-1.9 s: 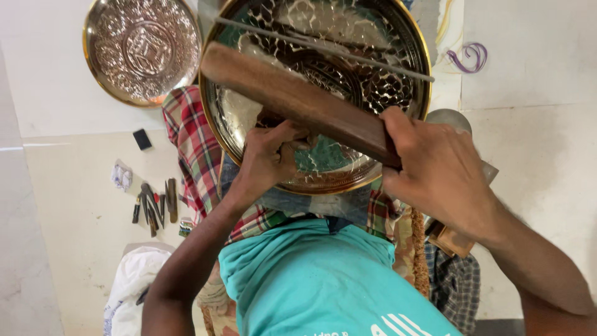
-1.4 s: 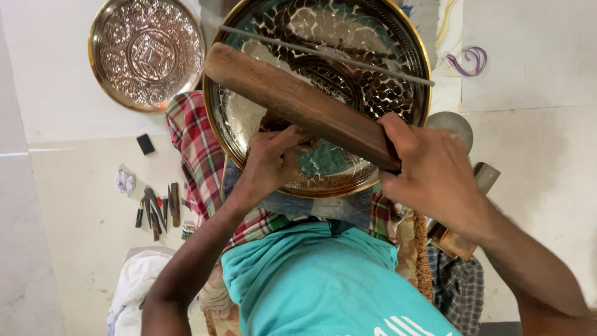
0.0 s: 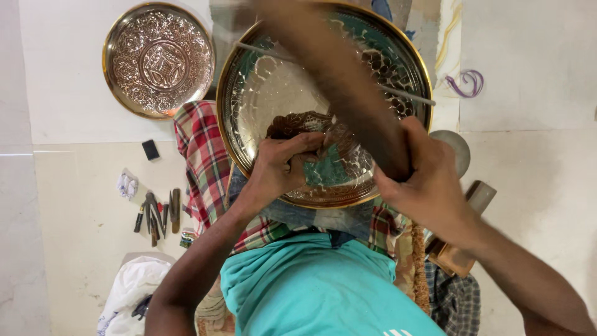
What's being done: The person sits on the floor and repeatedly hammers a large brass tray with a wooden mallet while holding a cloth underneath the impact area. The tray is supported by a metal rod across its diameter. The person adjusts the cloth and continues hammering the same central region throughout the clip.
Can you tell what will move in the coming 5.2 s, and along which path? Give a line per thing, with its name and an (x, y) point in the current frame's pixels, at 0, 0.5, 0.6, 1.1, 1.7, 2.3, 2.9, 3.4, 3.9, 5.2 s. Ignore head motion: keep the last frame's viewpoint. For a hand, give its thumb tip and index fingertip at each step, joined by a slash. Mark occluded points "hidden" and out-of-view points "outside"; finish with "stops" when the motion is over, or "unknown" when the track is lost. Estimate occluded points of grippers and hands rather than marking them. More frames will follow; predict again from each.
long wooden mallet: (340, 79) (337, 119) (354, 102) (381, 111) (385, 130) (438, 135) (406, 140) (411, 154) (398, 154) (326, 120)
small metal punch: (326, 142) (328, 146) (336, 141) (351, 144) (356, 151) (359, 157) (361, 160) (362, 164) (352, 158) (318, 148)
left hand: (296, 156)/(324, 134) (302, 163)/(329, 133) (302, 159)/(331, 131) (313, 162)/(341, 133) (317, 166)/(350, 140) (329, 172)/(350, 144) (314, 173)/(355, 150) (313, 171)/(357, 152) (312, 165)/(345, 147) (292, 164)/(323, 134)
right hand: (382, 164)/(398, 145) (396, 193)/(400, 159) (392, 183)/(402, 153) (404, 188)/(417, 169) (403, 205)/(419, 187) (392, 199)/(412, 184) (389, 209)/(409, 200) (383, 220)/(400, 204) (371, 225)/(388, 209) (375, 196)/(380, 167)

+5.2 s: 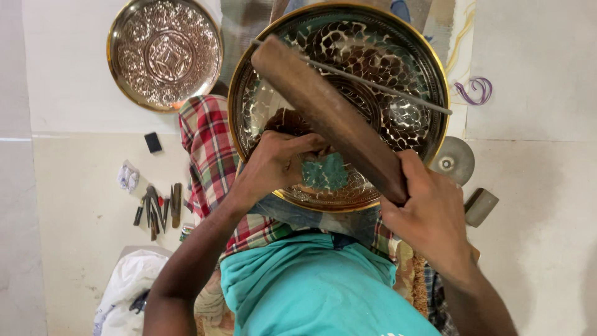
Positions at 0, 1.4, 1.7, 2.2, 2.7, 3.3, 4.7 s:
long wooden mallet: (334, 121) (442, 102) (434, 102) (435, 124) (433, 127) (328, 103) (328, 131)
small metal punch: (325, 149) (341, 150) (342, 151) (307, 118) (327, 152) (338, 160) (331, 167)
left hand: (297, 164)/(331, 136) (300, 158)/(336, 140) (304, 160)/(337, 142) (312, 143)/(318, 116) (317, 166)/(330, 142) (317, 165)/(337, 153) (305, 178)/(330, 158)
right hand: (380, 200)/(387, 172) (394, 184)/(417, 171) (383, 190)/(402, 172) (383, 206)/(404, 188) (385, 215)/(402, 188) (395, 189)/(400, 147) (407, 205)/(413, 168)

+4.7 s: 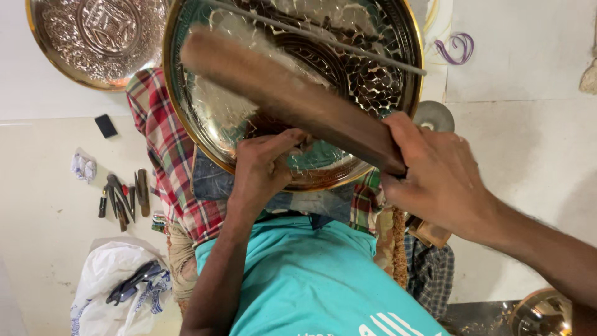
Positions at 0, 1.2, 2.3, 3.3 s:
long wooden mallet: (297, 103) (274, 92) (267, 48) (299, 102)
small metal punch: (305, 142) (294, 138) (299, 132) (281, 130)
left hand: (278, 155)/(303, 132) (280, 137)/(295, 129) (282, 148)/(298, 130) (290, 148)/(290, 128)
right hand: (384, 178)/(389, 138) (386, 162)/(390, 128) (366, 153)/(382, 111) (370, 185)/(368, 150)

